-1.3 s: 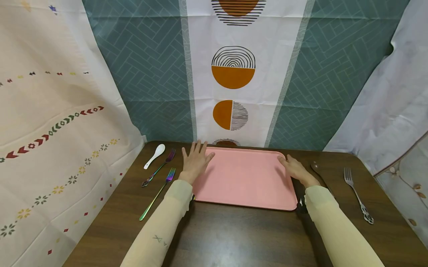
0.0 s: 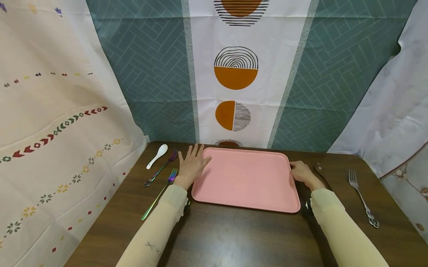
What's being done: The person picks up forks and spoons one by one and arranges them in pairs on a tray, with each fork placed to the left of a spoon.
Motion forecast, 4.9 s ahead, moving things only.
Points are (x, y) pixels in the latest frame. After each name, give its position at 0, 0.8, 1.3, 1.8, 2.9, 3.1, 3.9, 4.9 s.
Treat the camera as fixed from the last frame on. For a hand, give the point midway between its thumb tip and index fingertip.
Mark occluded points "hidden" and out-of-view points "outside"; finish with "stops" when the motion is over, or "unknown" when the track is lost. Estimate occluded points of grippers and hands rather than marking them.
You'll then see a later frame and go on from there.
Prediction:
iridescent fork with plain handle: (160, 194) (160, 194) (160, 194) (160, 194) (160, 194) (160, 194) (161, 194) (178, 181)

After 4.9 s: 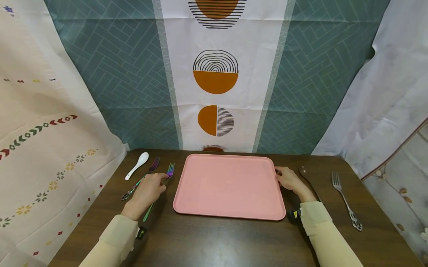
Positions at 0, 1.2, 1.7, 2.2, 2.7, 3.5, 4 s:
iridescent fork with plain handle: (159, 191) (181, 180) (188, 179) (190, 178) (189, 181) stops
left hand: (163, 183) (184, 169) (191, 167) (193, 168) (192, 171) (188, 172) (188, 173)

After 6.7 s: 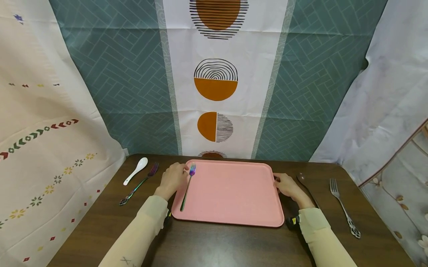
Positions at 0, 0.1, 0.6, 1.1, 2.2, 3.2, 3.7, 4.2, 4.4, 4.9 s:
left hand: (184, 171) (184, 171) (177, 169) (165, 163) (144, 160) (138, 164) (135, 167) (133, 170) stops

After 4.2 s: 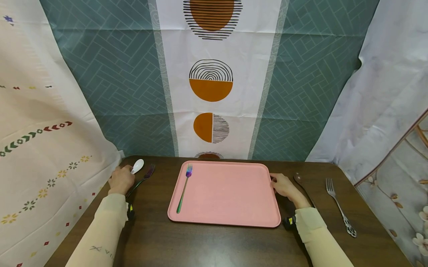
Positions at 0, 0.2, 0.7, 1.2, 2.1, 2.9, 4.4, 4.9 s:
white ceramic soup spoon: (133, 171) (133, 171) (134, 171) (134, 171) (133, 170) (144, 166) (161, 166) (168, 165)
left hand: (128, 172) (128, 173) (129, 174) (128, 176) (129, 174) (142, 170) (159, 169) (166, 169)

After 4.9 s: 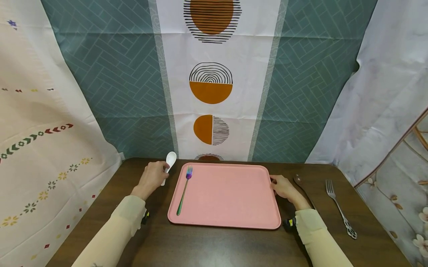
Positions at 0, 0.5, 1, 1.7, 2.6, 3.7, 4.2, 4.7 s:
white ceramic soup spoon: (168, 167) (177, 170) (185, 177) (191, 186) (192, 193) stops
left hand: (166, 171) (174, 174) (183, 181) (189, 191) (190, 199) (191, 200) (192, 196) (191, 192)

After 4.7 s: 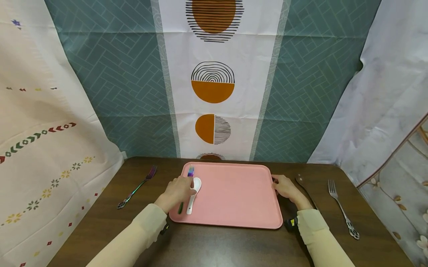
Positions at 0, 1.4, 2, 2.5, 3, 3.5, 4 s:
left hand: (192, 191) (171, 174) (162, 173) (157, 173) (150, 175) (146, 178) (143, 181)

